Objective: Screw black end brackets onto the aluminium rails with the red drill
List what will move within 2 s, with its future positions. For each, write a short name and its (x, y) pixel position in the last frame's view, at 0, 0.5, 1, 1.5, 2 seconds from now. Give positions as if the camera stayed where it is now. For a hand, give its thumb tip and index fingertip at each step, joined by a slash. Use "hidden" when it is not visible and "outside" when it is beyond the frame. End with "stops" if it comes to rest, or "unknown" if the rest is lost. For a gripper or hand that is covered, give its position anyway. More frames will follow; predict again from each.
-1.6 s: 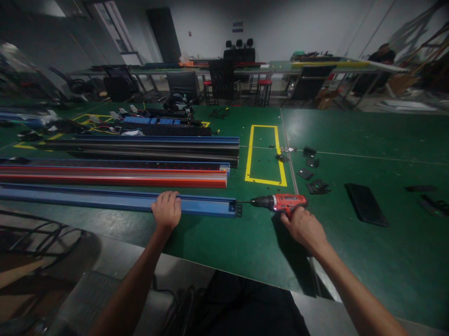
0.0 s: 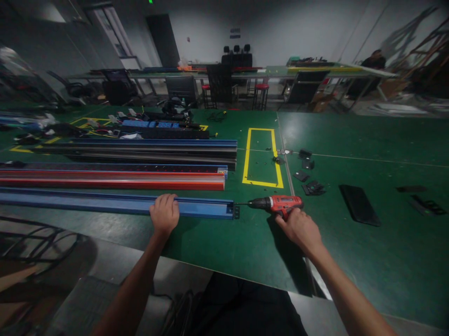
red cordless drill: (283, 206) (285, 208) (289, 218) (294, 232) (294, 232)
blue aluminium rail with black end bracket: (121, 203) (121, 204) (125, 204) (134, 205) (142, 205)
right hand: (277, 215)/(292, 216) (279, 217)/(291, 220) (283, 229)/(293, 231) (316, 208)/(333, 217) unknown

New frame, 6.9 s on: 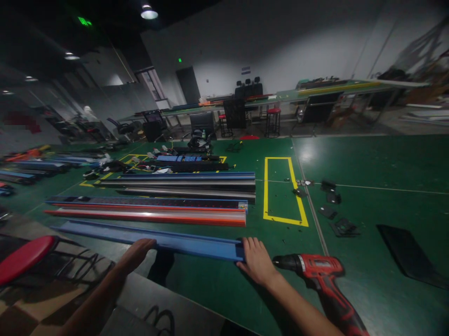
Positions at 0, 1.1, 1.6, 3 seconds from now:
red cordless drill: (324, 283) (324, 283) (324, 283) (328, 264)
blue aluminium rail with black end bracket: (144, 239) (150, 239) (151, 240) (155, 243)
right hand: (238, 261)/(241, 241) (234, 218)/(237, 207) (238, 230)/(244, 212) (290, 259)/(291, 259)

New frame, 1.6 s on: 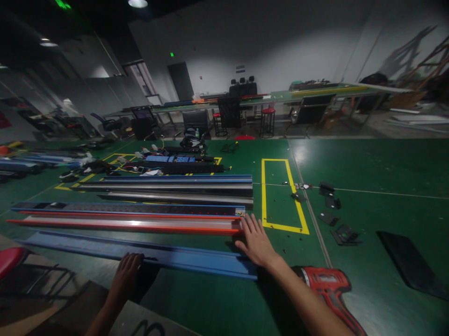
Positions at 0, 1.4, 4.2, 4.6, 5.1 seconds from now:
red cordless drill: (331, 293) (332, 278) (364, 316) stops
blue aluminium rail with black end bracket: (137, 253) (142, 255) (141, 263) (140, 264) (136, 262)
left hand: (136, 266)/(144, 259) (132, 270)/(140, 261) (115, 272)/(126, 266) (109, 275)/(124, 263) (94, 274)/(113, 262)
right hand: (235, 241)/(241, 220) (292, 274)/(293, 272) (266, 297)/(262, 269) (272, 303)/(267, 271) (275, 304)/(271, 270)

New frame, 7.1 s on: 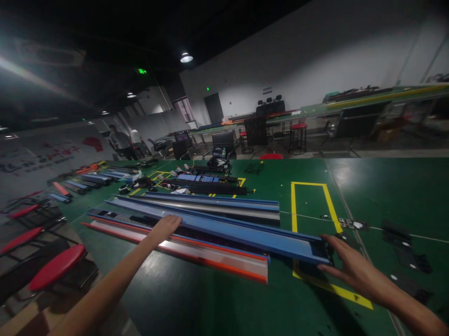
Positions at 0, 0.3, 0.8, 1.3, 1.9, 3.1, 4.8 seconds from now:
blue aluminium rail with black end bracket: (196, 222) (206, 211) (215, 193) (219, 188) (220, 190) (218, 194) (205, 193)
left hand: (176, 223)/(179, 225) (188, 211)/(189, 213) (199, 195)/(202, 196) (205, 192)/(209, 190) (205, 193)/(210, 191) (207, 196)/(210, 196) (156, 252)/(164, 248)
right hand: (319, 262)/(315, 239) (316, 241)/(313, 222) (307, 211)/(306, 198) (297, 203)/(295, 193) (289, 204)/(288, 196) (290, 207)/(289, 198) (246, 277)/(243, 271)

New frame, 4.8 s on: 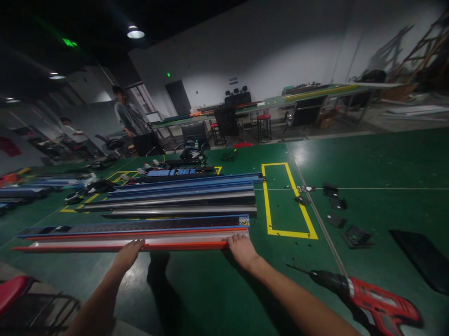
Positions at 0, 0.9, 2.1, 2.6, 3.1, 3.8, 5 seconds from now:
red aluminium rail: (133, 244) (130, 276) (125, 300) (109, 317) (124, 290) stops
blue rail with black sockets: (133, 226) (133, 226) (133, 226) (133, 226) (133, 226) (133, 228) (125, 239)
right hand: (232, 245)/(229, 242) (255, 272)/(248, 266) (284, 306)/(274, 299) (299, 314)/(282, 303) (276, 286)/(276, 270) (241, 232)/(238, 215) (240, 253)/(239, 237)

